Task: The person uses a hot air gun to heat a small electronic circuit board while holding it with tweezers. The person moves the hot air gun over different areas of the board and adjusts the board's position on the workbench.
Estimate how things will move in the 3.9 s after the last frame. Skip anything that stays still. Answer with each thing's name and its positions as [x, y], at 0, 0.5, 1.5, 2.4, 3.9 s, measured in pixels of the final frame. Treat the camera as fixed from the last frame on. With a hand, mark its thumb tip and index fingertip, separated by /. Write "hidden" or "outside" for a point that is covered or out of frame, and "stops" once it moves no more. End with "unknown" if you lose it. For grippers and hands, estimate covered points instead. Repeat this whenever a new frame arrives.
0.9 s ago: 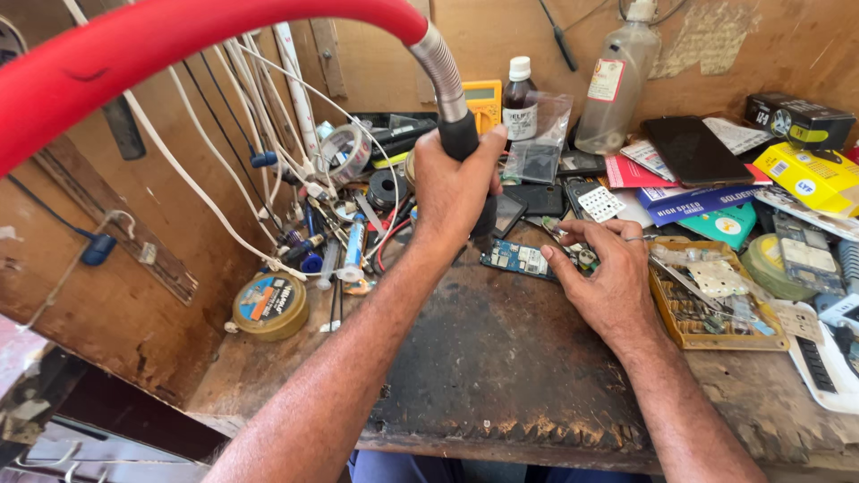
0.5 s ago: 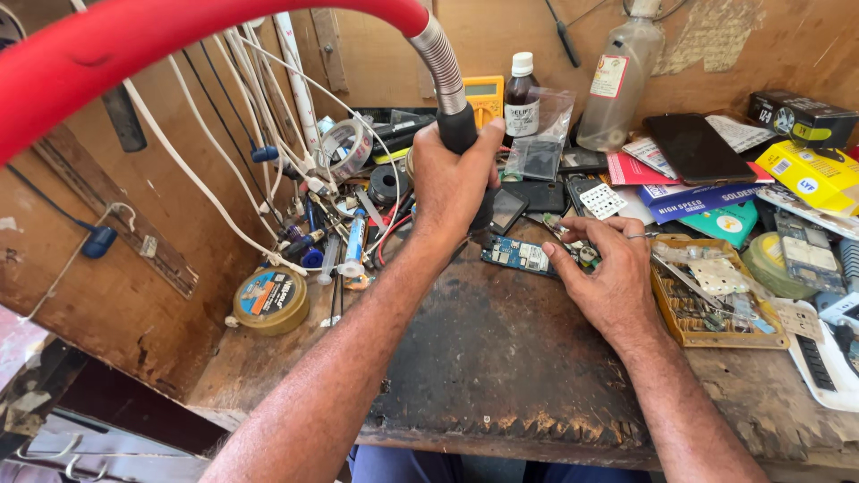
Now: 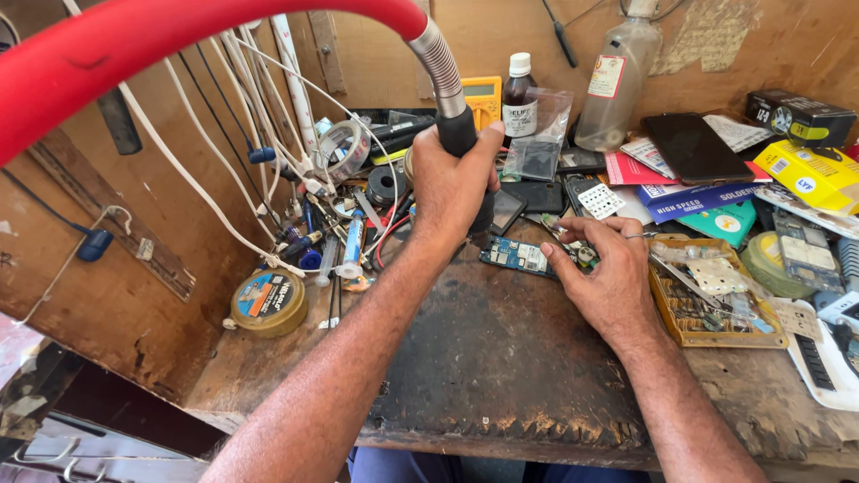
hot air gun with red hose: [456, 133] [452, 134] [450, 132] [464, 133] [476, 132]
left hand: [500, 126]/[492, 157] [495, 129]/[490, 158] [496, 122]/[491, 155] [509, 127]/[502, 159] [522, 123]/[513, 157]

